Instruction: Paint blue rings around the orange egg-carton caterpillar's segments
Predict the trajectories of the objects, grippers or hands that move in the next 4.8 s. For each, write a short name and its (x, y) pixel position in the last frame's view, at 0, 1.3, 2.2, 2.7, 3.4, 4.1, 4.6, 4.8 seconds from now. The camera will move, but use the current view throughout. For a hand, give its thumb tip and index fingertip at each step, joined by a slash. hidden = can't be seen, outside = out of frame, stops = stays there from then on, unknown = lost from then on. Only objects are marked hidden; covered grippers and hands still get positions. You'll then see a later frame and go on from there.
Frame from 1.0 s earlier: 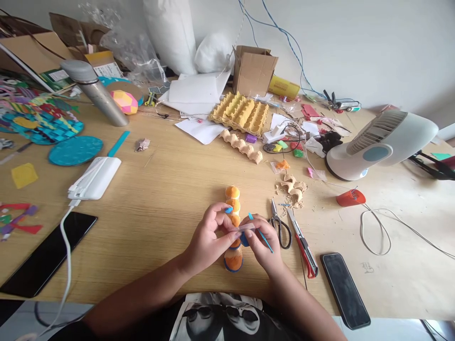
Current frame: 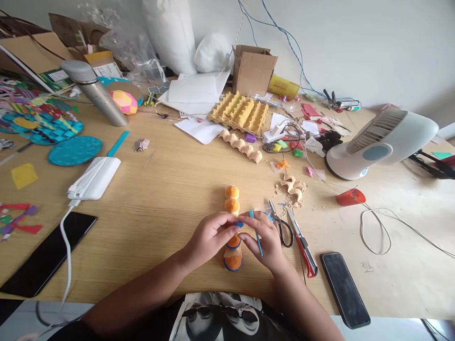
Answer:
small piece of blue clay: (239, 224) (242, 231) (241, 231) (241, 234) (243, 233) (241, 235) (239, 230) (243, 232)
left hand: (240, 226)/(241, 225) (238, 229)/(239, 231) (240, 232)/(242, 232) (239, 237)/(237, 237) (240, 236)/(244, 231) (240, 236)/(242, 235) (240, 233)/(244, 225) (239, 233)/(242, 232)
right hand: (240, 235)/(237, 219) (240, 234)/(237, 231) (243, 230)/(241, 234) (243, 233)/(243, 241) (248, 232)/(243, 246) (241, 244)/(238, 231) (244, 231)/(240, 233) (248, 230)/(241, 234)

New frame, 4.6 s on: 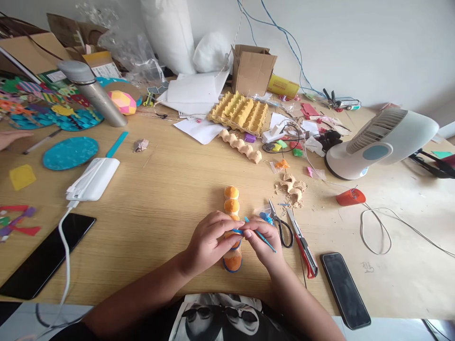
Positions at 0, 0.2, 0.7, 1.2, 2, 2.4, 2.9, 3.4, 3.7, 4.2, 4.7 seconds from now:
left hand: (239, 234)/(244, 226) (239, 234)/(241, 232) (243, 241)/(243, 226) (238, 233)/(242, 231) (237, 234)/(239, 234) (242, 239)/(244, 229) (236, 232)/(243, 229) (242, 239)/(245, 220) (238, 231)/(242, 228) (233, 227)/(244, 221) (235, 225)/(234, 224)
right hand: (243, 232)/(239, 234) (247, 231)/(240, 235) (245, 232)/(242, 238) (245, 232)/(243, 239) (250, 233)/(243, 244) (248, 235)/(239, 242) (242, 235)/(240, 235) (246, 231)/(243, 236) (246, 232)/(243, 236) (248, 231)/(243, 233) (247, 231)/(243, 232)

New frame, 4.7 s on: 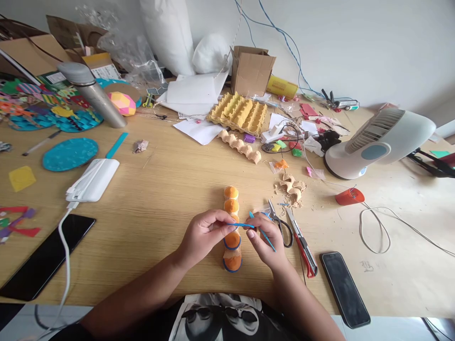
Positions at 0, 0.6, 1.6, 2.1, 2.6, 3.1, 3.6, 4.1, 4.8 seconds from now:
thin blue sculpting tool: (263, 233) (258, 228) (248, 226) (248, 225) (248, 225) (248, 223) (250, 221) (255, 227) (252, 225)
small piece of blue clay: (241, 224) (238, 218) (233, 213) stops
left hand: (235, 225)/(234, 224) (232, 216)/(230, 211) (228, 210)/(228, 208) stops
right hand: (246, 230)/(243, 232) (244, 219)/(240, 224) (239, 215)/(239, 216) (239, 213)/(240, 215) (239, 213)/(240, 215) (240, 213)/(240, 214) (244, 213)/(242, 207) (246, 222)/(245, 225) (240, 224)/(244, 223)

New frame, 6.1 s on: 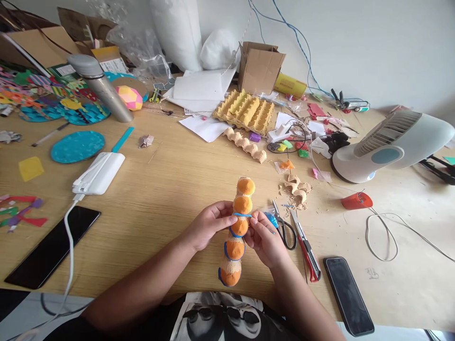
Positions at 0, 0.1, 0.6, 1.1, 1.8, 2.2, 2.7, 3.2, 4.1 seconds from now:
orange egg-carton caterpillar: (239, 227) (239, 228) (238, 230) (239, 232) (240, 233) (240, 233) (236, 232) (236, 234) (238, 238)
small piece of blue clay: (242, 215) (242, 215) (242, 217) (242, 220) (242, 220) (242, 223) (239, 218) (241, 221) (243, 226)
left hand: (238, 217)/(239, 208) (238, 217)/(240, 209) (237, 218)/(240, 213) (237, 219)/(241, 215) (237, 218)/(241, 214) (232, 211)/(243, 218) (231, 205)/(239, 211) (234, 207)/(240, 213) (236, 210)/(244, 217)

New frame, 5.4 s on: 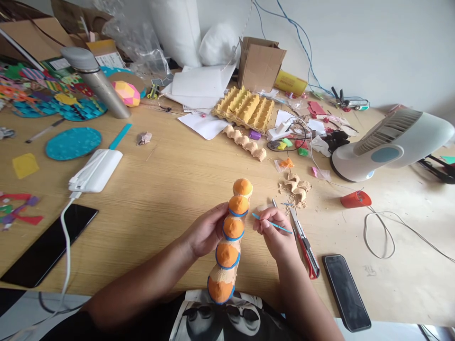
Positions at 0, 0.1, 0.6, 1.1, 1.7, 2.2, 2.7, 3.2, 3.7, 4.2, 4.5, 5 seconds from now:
thin blue sculpting tool: (272, 224) (270, 225) (265, 216) (262, 218) (267, 218) (268, 217) (269, 215) (269, 215) (265, 221) (262, 222) (262, 221) (266, 225)
small piece of blue clay: (237, 215) (238, 215) (239, 218) (240, 219) (241, 222) (241, 222) (242, 224) (242, 224) (238, 217) stops
left hand: (232, 203)/(235, 209) (232, 204)/(236, 211) (235, 206)/(243, 214) (235, 207)/(243, 214) (236, 208)/(241, 219) (240, 210)/(249, 217) (240, 211)/(244, 221) (239, 211)/(242, 221) (235, 206)/(241, 215) stops
right hand: (261, 221)/(261, 222) (258, 220)/(259, 223) (255, 215)/(256, 217) (253, 217)/(255, 220) (252, 218)/(253, 220) (253, 219)/(254, 219) (254, 217)/(257, 218) (255, 218)/(257, 219) (254, 219)/(256, 222) (249, 219)/(251, 223) (248, 218)/(250, 223) (254, 220)/(255, 225)

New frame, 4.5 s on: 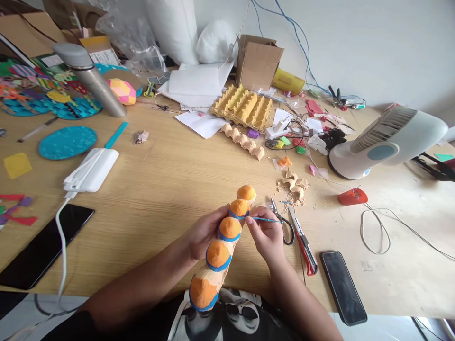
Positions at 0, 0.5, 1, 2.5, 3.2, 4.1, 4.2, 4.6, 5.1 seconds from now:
thin blue sculpting tool: (260, 219) (265, 222) (263, 222) (259, 232) (257, 232) (257, 231) (257, 231) (261, 230) (255, 227)
left hand: (236, 206)/(241, 214) (234, 204)/(238, 212) (229, 203)/(231, 210) (235, 205)/(236, 215) stops
right hand: (247, 216)/(249, 221) (252, 218)/(254, 223) (250, 219)/(253, 224) (244, 225)/(245, 227) (244, 224)/(245, 228) (243, 224)/(244, 228) (243, 224)/(244, 228) (245, 223)/(247, 228) (242, 220)/(244, 224)

